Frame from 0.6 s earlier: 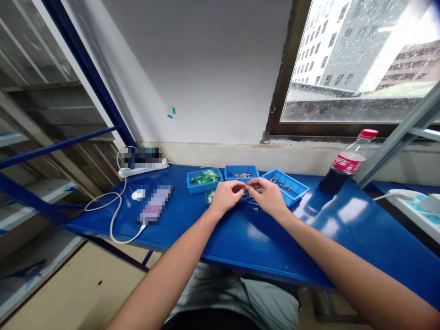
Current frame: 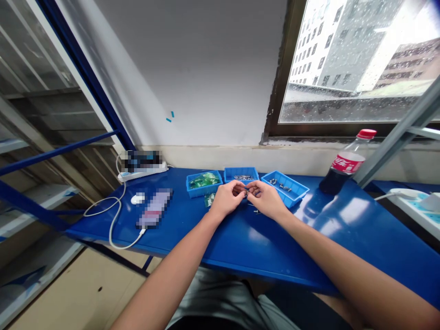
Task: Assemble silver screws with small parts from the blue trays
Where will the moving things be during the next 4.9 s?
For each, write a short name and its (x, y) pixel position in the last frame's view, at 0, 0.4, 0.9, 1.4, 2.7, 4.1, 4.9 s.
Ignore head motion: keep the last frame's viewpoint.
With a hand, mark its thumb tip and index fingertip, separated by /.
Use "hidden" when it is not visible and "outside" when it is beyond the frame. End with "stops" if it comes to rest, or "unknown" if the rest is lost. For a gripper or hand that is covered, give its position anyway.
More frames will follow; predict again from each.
left hand: (245, 193)/(247, 189) (248, 191)/(250, 191) (243, 195)/(247, 190) (247, 192)/(248, 188) (246, 202)/(250, 201) (250, 189)/(252, 189) (244, 195)/(247, 187)
right hand: (250, 195)/(247, 190) (250, 194)/(247, 191) (246, 193)/(247, 191) (252, 187)/(254, 184) (251, 193)/(249, 191) (254, 191)/(252, 188) (250, 195)/(250, 192)

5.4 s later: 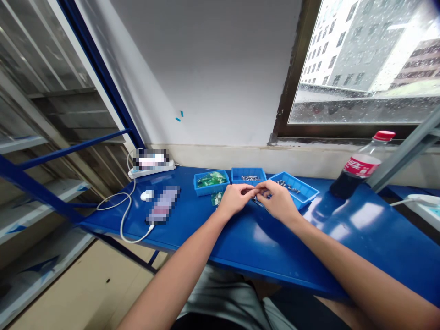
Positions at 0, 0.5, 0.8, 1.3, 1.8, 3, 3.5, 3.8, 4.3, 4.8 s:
left hand: (258, 191)/(259, 192) (251, 195)/(255, 182) (255, 190)/(255, 187) (254, 195)/(254, 190) (253, 192)/(251, 181) (255, 188)/(251, 178) (259, 205)/(263, 198) (254, 202)/(262, 202) (252, 194)/(257, 193) (257, 191)/(254, 183)
right hand: (259, 195)/(256, 192) (255, 194)/(255, 192) (259, 193)/(256, 189) (258, 191)/(255, 189) (255, 191)/(257, 190) (258, 188)/(260, 184) (276, 182)/(275, 176) (263, 188)/(261, 181) (260, 191)/(255, 183) (256, 193)/(255, 184)

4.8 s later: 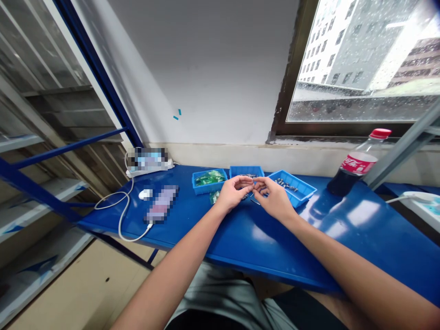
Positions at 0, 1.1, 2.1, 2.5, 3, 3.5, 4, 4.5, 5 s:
left hand: (255, 189)/(252, 182) (253, 189)/(254, 190) (254, 187)/(254, 193) (253, 190)/(253, 189) (251, 192)/(255, 189) (254, 189)/(254, 189) (251, 193)/(252, 190) (253, 189)/(246, 187) (249, 184)/(240, 181)

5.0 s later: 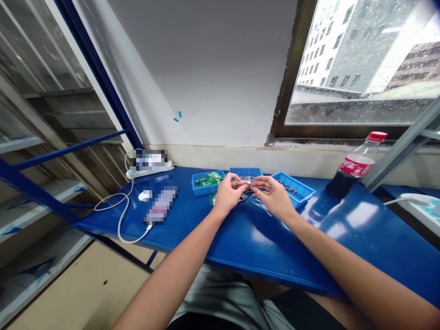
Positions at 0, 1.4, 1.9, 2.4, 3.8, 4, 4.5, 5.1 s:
small green plastic parts bag: hidden (283, 212) hidden hidden (254, 187) (252, 186) stops
left hand: (248, 185)/(239, 182) (279, 223)/(287, 215) (265, 211)/(268, 213) (262, 200)/(264, 202) (258, 195)/(258, 186) (252, 189)/(254, 187) (251, 185)/(250, 184) (250, 187)/(246, 176)
right hand: (252, 188)/(255, 182) (275, 179)/(275, 170) (264, 184)/(263, 180) (262, 184)/(259, 182) (261, 178)/(260, 180) (261, 178)/(258, 181) (255, 185)/(259, 185) (255, 187)/(256, 185)

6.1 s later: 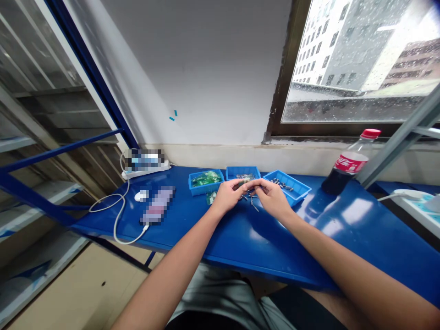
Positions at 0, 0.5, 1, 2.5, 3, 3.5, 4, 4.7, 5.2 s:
small green plastic parts bag: (244, 182) (213, 175) stops
left hand: (250, 186)/(251, 183) (209, 175)/(214, 168) (209, 178)/(210, 176) (248, 191)/(248, 187) (244, 192)/(244, 188) (247, 189)/(247, 193) (242, 196)/(245, 190) (248, 192)/(248, 191) (243, 195)/(245, 191)
right hand: (254, 188)/(248, 187) (253, 190)/(248, 190) (251, 196)/(243, 197) (250, 191)/(247, 188) (247, 192)/(247, 188) (250, 192)/(246, 190) (246, 192)/(246, 190) stops

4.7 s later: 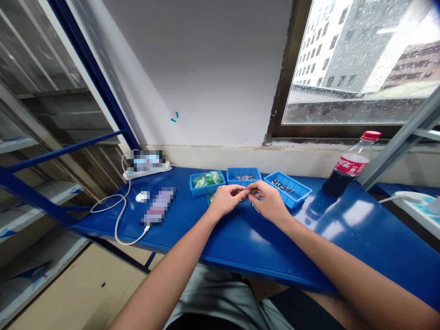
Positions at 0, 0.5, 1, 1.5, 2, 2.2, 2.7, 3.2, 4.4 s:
left hand: (249, 193)/(249, 192) (244, 196)/(246, 193) (247, 191)/(247, 193) (245, 194)/(247, 191) (247, 192)/(244, 186) (247, 192)/(244, 186) (247, 191)/(242, 189) (244, 190)/(239, 190) (252, 202)/(255, 202)
right hand: (250, 195)/(247, 191) (247, 194)/(247, 193) (250, 195)/(248, 193) (248, 192)/(248, 191) (248, 194)/(249, 190) (247, 193)/(249, 189) (249, 191)/(253, 183) (248, 191)/(251, 184) (255, 190)/(252, 189)

